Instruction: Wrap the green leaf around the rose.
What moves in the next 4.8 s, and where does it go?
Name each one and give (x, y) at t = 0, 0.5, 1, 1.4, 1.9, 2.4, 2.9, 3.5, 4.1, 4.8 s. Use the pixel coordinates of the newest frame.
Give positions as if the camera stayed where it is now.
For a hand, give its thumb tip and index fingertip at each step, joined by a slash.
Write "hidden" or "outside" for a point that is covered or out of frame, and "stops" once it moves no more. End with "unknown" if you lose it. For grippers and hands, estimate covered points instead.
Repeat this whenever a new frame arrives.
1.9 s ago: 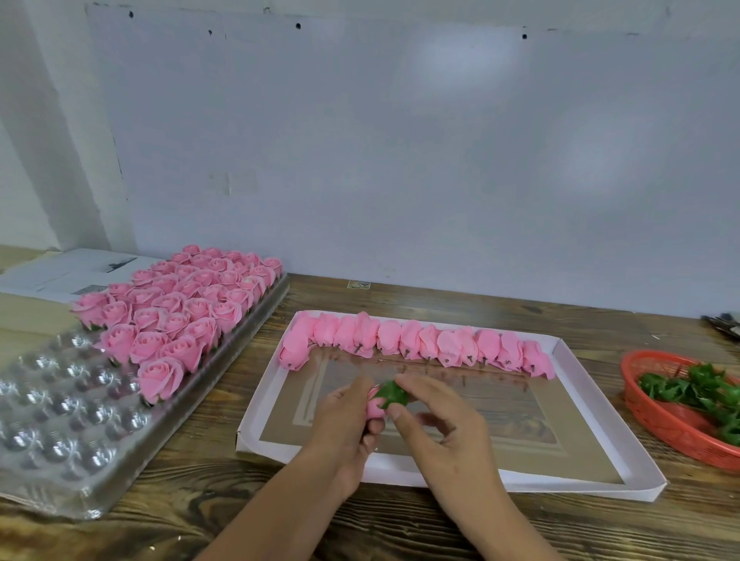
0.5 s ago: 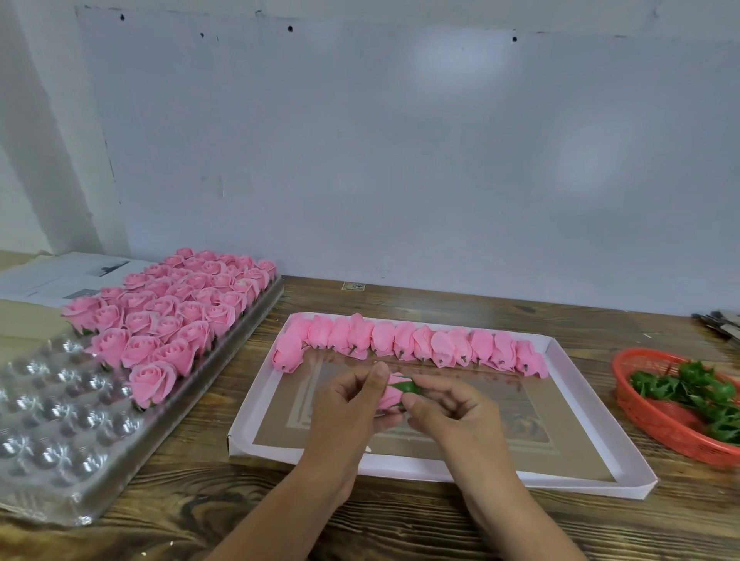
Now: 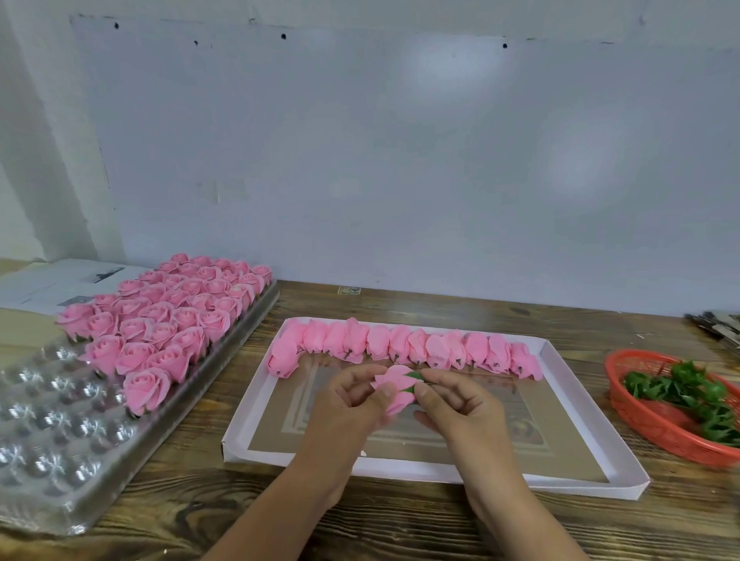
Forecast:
pink rose: (395, 389) (393, 394) (401, 385) (399, 386) (395, 402) (405, 396) (406, 398) (417, 392) (390, 412) (402, 405)
left hand: (396, 389)/(392, 369) (393, 394)/(393, 378) (424, 405)/(399, 355) (420, 401)/(404, 364) (428, 412)/(413, 364) (431, 421)/(420, 365) (425, 411)/(424, 372) (395, 383)/(417, 360) (430, 425)/(427, 407) (432, 410)/(430, 387)
right hand: (416, 389)/(415, 373) (408, 398)/(408, 379) (418, 390)/(412, 374) (414, 411)/(396, 375) (381, 437)/(378, 398) (394, 422)/(383, 393) (386, 411)/(375, 397) (390, 411)/(385, 382) (388, 435)/(382, 436) (391, 429)/(379, 417)

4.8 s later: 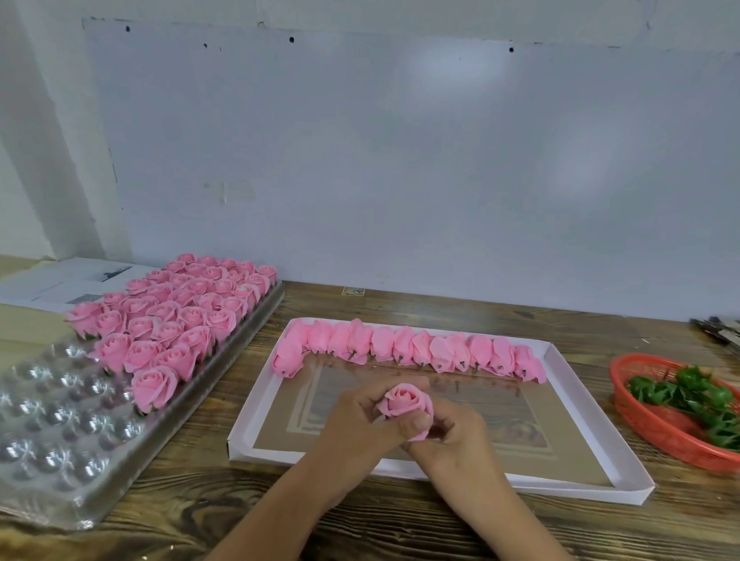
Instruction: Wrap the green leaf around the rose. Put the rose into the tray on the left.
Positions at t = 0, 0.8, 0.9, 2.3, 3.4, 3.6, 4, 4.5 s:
pink rose: (407, 406) (430, 386) (430, 386) (378, 363) (115, 375) stops
left hand: (437, 411)/(435, 389) (441, 420)/(423, 358) (445, 430)/(420, 358) (392, 394)/(370, 342) (117, 407)/(110, 356) (115, 409)/(110, 348) (127, 410)/(121, 348) (116, 419)/(98, 351)
right hand: (395, 430)/(383, 418) (405, 410)/(405, 382) (407, 410)/(412, 380) (419, 420)/(425, 359) (437, 409)/(440, 354) (434, 408)/(440, 354) (437, 408)/(441, 355) (433, 405)/(434, 360)

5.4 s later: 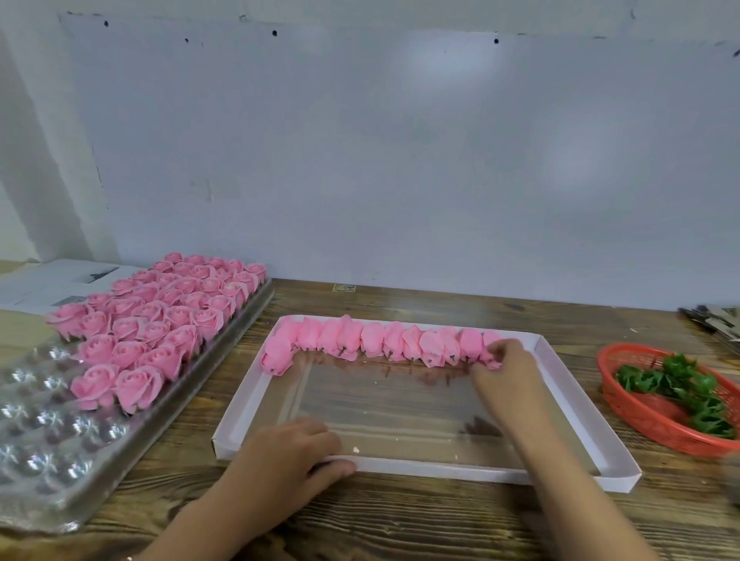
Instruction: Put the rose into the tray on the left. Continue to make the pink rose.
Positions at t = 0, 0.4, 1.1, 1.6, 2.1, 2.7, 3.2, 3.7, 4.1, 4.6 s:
pink rose: (494, 346) (504, 350) (518, 343) (381, 351) (356, 394) (350, 365) (325, 376) (307, 378) (318, 378) (306, 386)
left hand: (352, 466)/(329, 468) (353, 466)/(331, 471) (355, 471)/(332, 475) (421, 419)/(408, 377) (404, 413)/(404, 387) (424, 424)/(404, 360) (383, 377)/(397, 384) (389, 386)/(406, 377) (393, 388)/(404, 376) (395, 379)/(409, 369)
right hand: (472, 367)/(477, 354) (514, 376)/(512, 352) (519, 355)/(521, 351) (424, 373)/(410, 361) (403, 401)/(379, 393) (400, 383)/(375, 376) (359, 420)/(364, 400) (364, 423)/(346, 409) (353, 433)/(363, 407) (378, 404)/(342, 402)

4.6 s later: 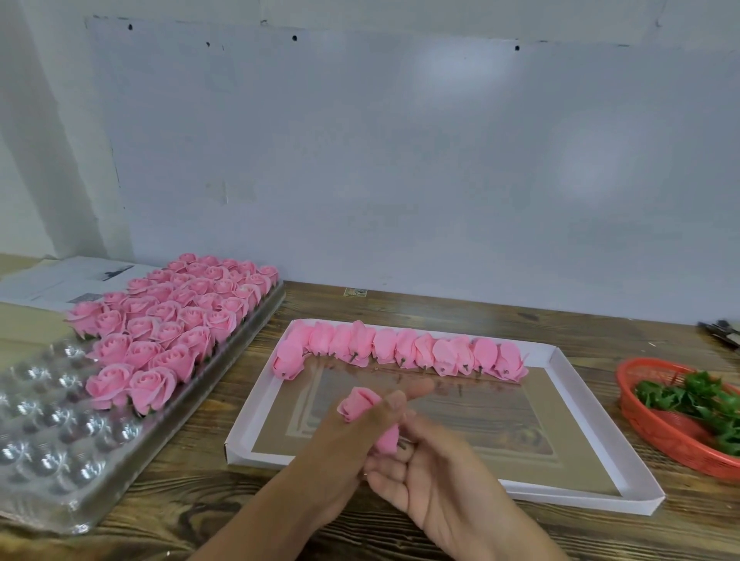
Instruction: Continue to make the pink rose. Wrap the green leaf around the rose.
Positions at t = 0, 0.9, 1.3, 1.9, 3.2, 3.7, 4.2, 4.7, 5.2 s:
pink rose: (368, 414) (368, 412) (381, 416) (387, 422) (377, 415) stops
left hand: (415, 391)/(426, 379) (404, 381)/(417, 401) (403, 374)/(402, 400) (374, 384)/(382, 427) (352, 377)/(347, 413) unknown
right hand: (395, 414)/(357, 411) (384, 427)/(364, 415) (380, 438)/(383, 420) (387, 445)/(389, 413) (638, 398)/(654, 417) unknown

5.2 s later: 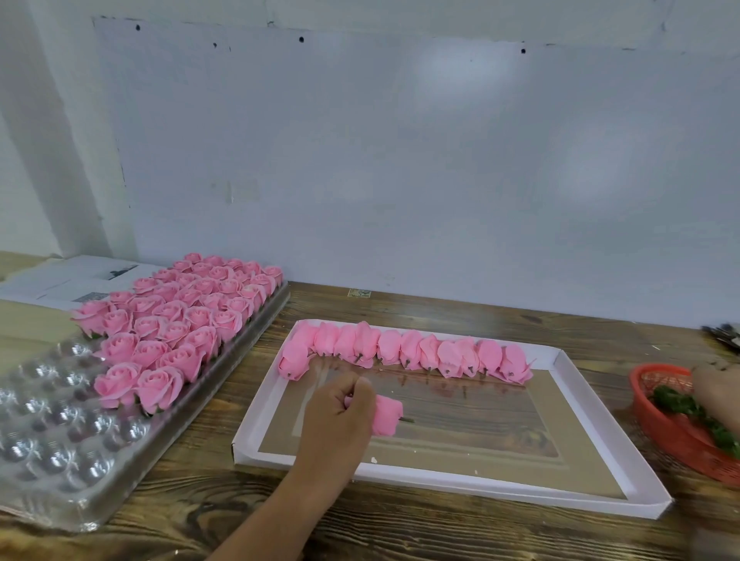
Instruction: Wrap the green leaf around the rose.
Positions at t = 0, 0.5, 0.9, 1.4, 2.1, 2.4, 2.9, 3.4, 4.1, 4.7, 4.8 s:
green leaf calyx: hidden (665, 358) (484, 374) (421, 416) (405, 410) (411, 405) (397, 414) (392, 416) (388, 417) (388, 425) (388, 424)

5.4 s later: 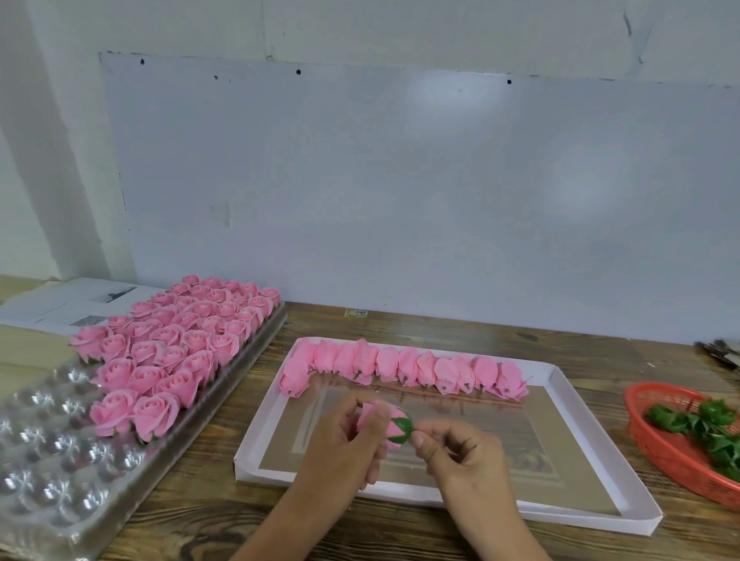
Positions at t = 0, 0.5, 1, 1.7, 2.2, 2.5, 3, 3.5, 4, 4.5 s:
pink rose: (384, 423) (389, 418) (385, 416) (390, 432) (404, 418) (385, 441) (394, 431) (411, 423) (417, 423) (408, 419)
left hand: (392, 404)/(397, 416) (414, 446)/(399, 387) (404, 439)/(391, 392) (397, 411)/(400, 395) (426, 444)/(417, 396) (409, 421)/(414, 414) (407, 423)/(401, 381) (434, 450)/(415, 386) (403, 407)/(419, 388) (429, 456)/(404, 381)
right hand: (410, 438)/(406, 437) (415, 432)/(406, 443) (409, 437)/(404, 427) (383, 457)/(375, 440) (397, 446)/(382, 425) (381, 462)/(371, 456) (380, 460)/(385, 427) (396, 451)/(401, 407) (390, 448)/(399, 408) (394, 454)/(404, 420)

